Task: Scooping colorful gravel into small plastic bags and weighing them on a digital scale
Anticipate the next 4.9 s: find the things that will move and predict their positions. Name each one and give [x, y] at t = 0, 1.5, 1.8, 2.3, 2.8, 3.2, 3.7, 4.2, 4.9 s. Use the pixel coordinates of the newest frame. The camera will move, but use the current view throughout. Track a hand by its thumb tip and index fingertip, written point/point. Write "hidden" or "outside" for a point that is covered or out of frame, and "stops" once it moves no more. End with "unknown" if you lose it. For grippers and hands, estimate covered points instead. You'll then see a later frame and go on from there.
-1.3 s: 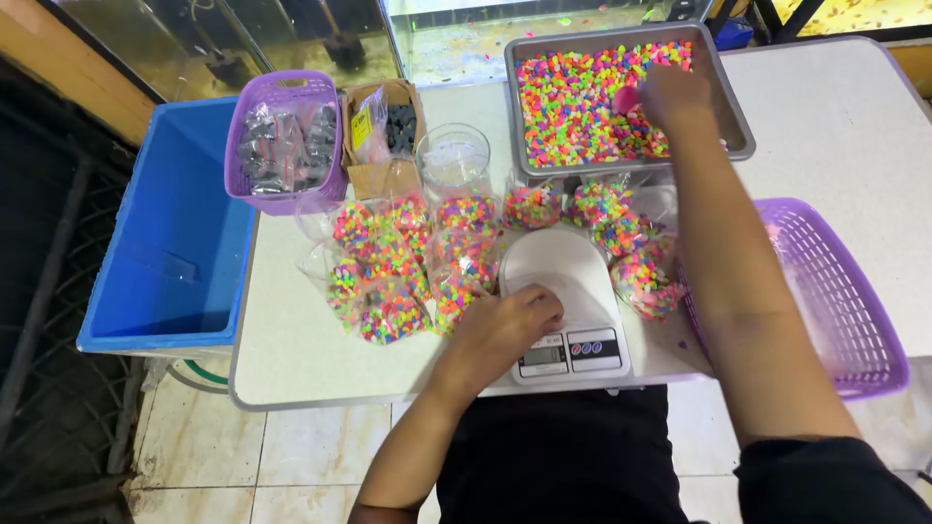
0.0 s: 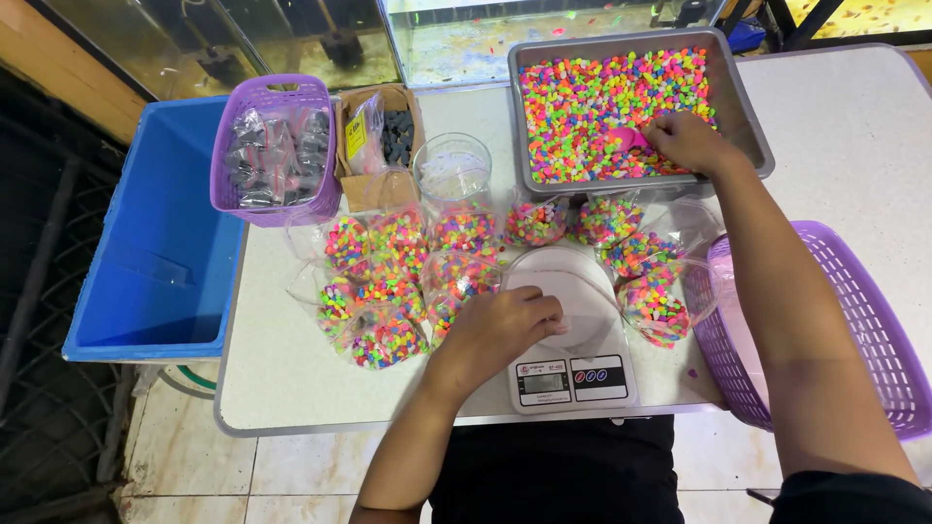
pink plastic scoop: [626, 138] [573, 228] [594, 153] [603, 113] [590, 121] [584, 123] [573, 134] [588, 124] [570, 245]
small clear plastic bag: [580, 320] [559, 279] [561, 249] [563, 268] [561, 269] [562, 267] [560, 264] [560, 264] [568, 270]
left hand: [563, 324]/[550, 323] [569, 287]/[557, 283] [572, 282]/[561, 279] [577, 313]/[567, 292] [567, 305]/[578, 288] [567, 305]/[584, 285] [567, 305]/[583, 281] [563, 308]/[579, 280] [567, 297]/[583, 280]
right hand: [650, 134]/[653, 150] [605, 230]/[611, 221] [616, 149]/[649, 158] [617, 100]/[629, 114] [598, 109]/[609, 131] [595, 112]/[600, 131] [594, 127]/[594, 146] [598, 109]/[633, 133] [587, 228]/[596, 235]

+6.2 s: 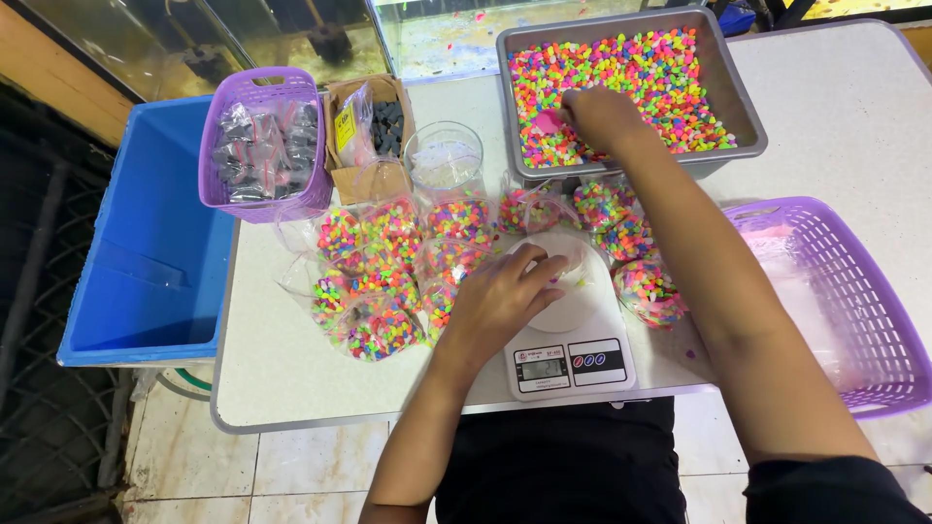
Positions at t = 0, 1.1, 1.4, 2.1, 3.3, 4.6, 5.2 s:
pink plastic scoop: [549, 122] [540, 144] [549, 149] [577, 157] [556, 216] [536, 140] [544, 145]
left hand: [557, 291]/[560, 264] [555, 277]/[564, 264] [554, 278]/[567, 266] [554, 283]/[563, 267] [564, 273]/[579, 260] [529, 273]/[538, 259] [532, 260]/[528, 270]
right hand: [561, 109]/[575, 119] [560, 141]/[558, 154] [577, 138]/[573, 152] [609, 135]/[616, 158] [580, 204]/[583, 208] [550, 138]/[545, 136] [566, 137]/[567, 152]

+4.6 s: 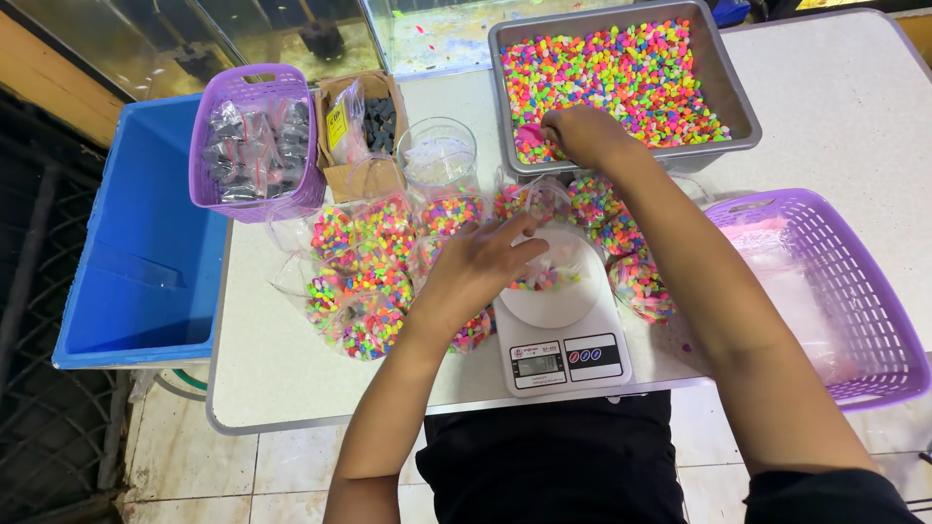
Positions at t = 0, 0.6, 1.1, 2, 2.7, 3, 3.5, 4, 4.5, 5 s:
pink plastic scoop: [532, 134] [540, 139] [542, 143] [551, 115] [566, 200] [569, 222] [557, 214] [590, 135] [552, 132] [542, 132]
left hand: [526, 267]/[535, 253] [529, 254]/[525, 264] [536, 253]/[529, 266] [530, 267]/[566, 242] [558, 271]/[589, 241] [561, 274]/[593, 241] [562, 272]/[592, 242] [556, 276]/[584, 240] [563, 285]/[549, 242] [557, 281]/[566, 246]
right hand: [545, 131]/[541, 130] [562, 130]/[563, 145] [557, 127]/[564, 144] [573, 103]/[580, 123] [582, 168]/[581, 188] [576, 199]/[577, 208] [580, 207]/[584, 205] [608, 109]/[647, 129] [567, 122]/[577, 126] [550, 129]/[551, 135]

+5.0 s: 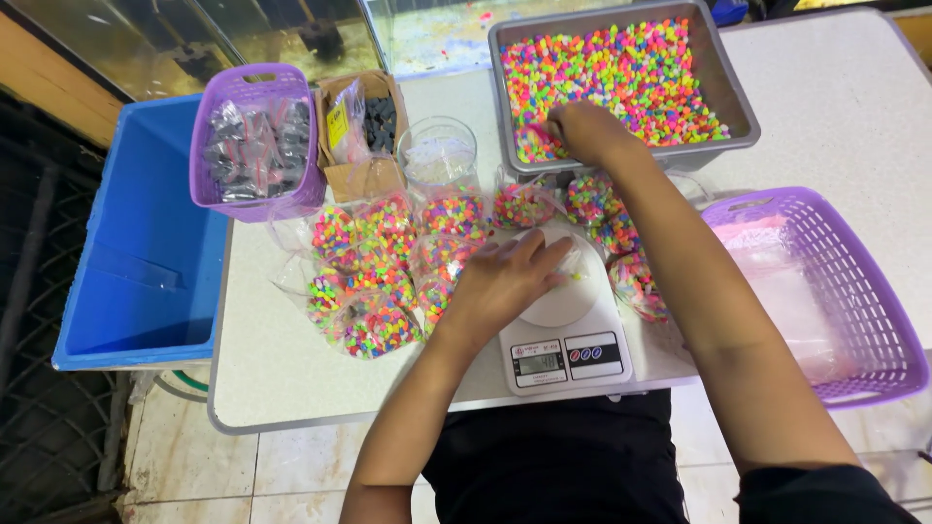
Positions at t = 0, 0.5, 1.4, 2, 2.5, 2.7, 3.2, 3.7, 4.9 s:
pink plastic scoop: [542, 131] [543, 139] [547, 130] [564, 150] [553, 201] [553, 208] [568, 232] hidden [551, 232]
left hand: [558, 280]/[567, 244] [558, 271]/[580, 239] [554, 275]/[573, 241] [543, 300]/[543, 249] [513, 269]/[521, 254] [516, 264]/[515, 256] [529, 258]/[524, 254] [531, 259]/[526, 265] [531, 239]/[524, 260]
right hand: [550, 128]/[551, 135] [563, 127]/[563, 149] [564, 121]/[559, 139] [580, 129]/[609, 152] [565, 170]/[559, 189] [563, 174]/[554, 193] [583, 218]/[594, 224] [560, 235]/[565, 236] [580, 222]/[586, 226]

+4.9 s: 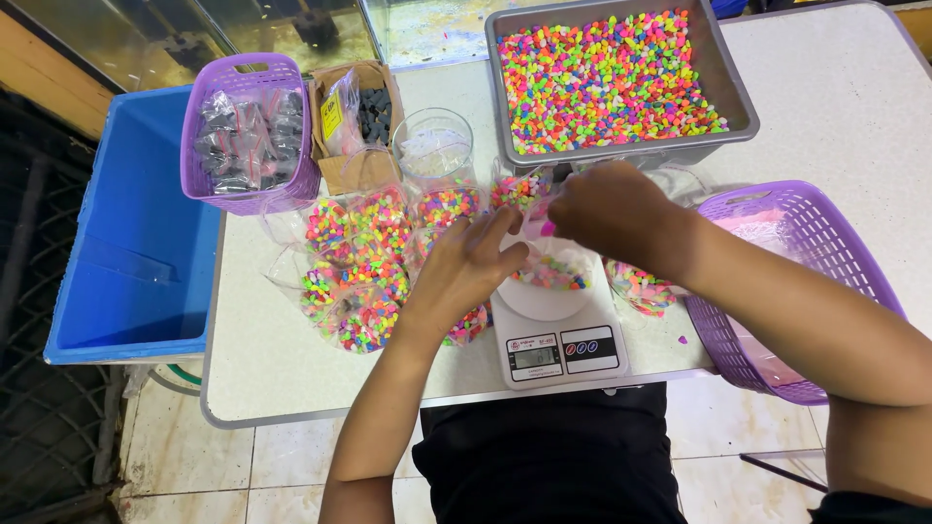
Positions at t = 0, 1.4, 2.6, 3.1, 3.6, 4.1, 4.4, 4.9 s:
pink plastic scoop: [548, 226] [566, 202] [548, 109] [542, 107] [533, 125] [542, 127] [557, 113] [566, 142]
small clear plastic bag: [548, 258] [548, 228] stops
left hand: [527, 233]/[520, 254] [532, 258]/[518, 266] [527, 269]/[524, 245] [538, 250]/[521, 258] [535, 250]/[525, 252] [533, 249]/[541, 241] [530, 249]/[541, 229] [539, 261]/[570, 227]
right hand: [576, 216]/[582, 221] [579, 192]/[575, 188] [564, 107]/[572, 112] [563, 107]/[563, 119] [555, 119]/[551, 132] [562, 117]/[566, 135] [575, 95]/[588, 122] [589, 115]/[600, 134]

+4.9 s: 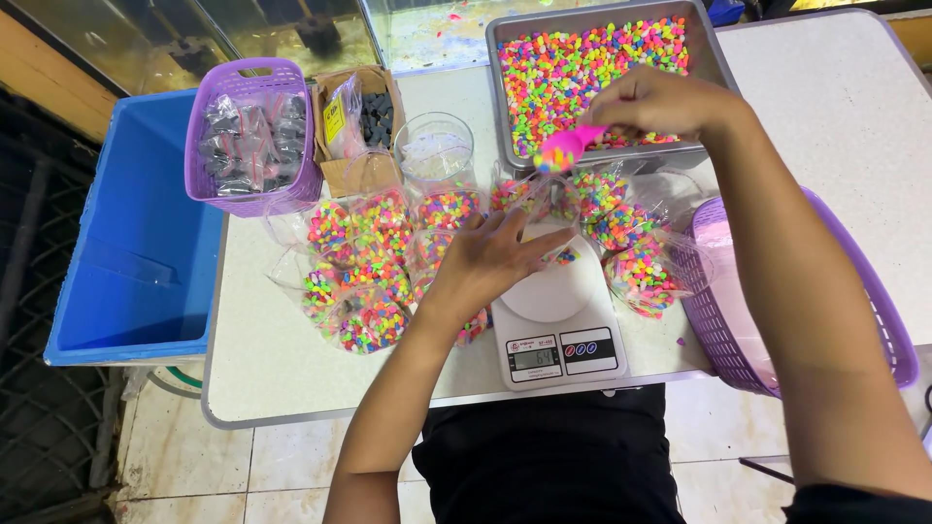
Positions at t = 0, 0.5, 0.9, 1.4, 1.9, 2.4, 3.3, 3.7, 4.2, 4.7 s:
pink plastic scoop: [565, 147] [553, 201] [541, 223] [546, 211] [567, 128] [551, 134] [539, 140] [528, 136] [536, 129] [555, 105]
left hand: [539, 264]/[570, 231] [547, 268]/[587, 228] [540, 261]/[585, 229] [543, 262]/[585, 228] [532, 260]/[557, 234] [538, 257]/[558, 212] [540, 254]/[578, 230] [542, 247]/[576, 226] [536, 250]/[565, 228] [505, 238]/[555, 234]
right hand: [588, 120]/[599, 139] [563, 173]/[556, 186] [554, 207]/[551, 201] [558, 198]/[559, 197] [587, 101]/[626, 115] [563, 115]/[579, 132] [562, 128]/[565, 146] [547, 133]/[545, 147] [559, 120]/[555, 134] [579, 93]/[593, 111]

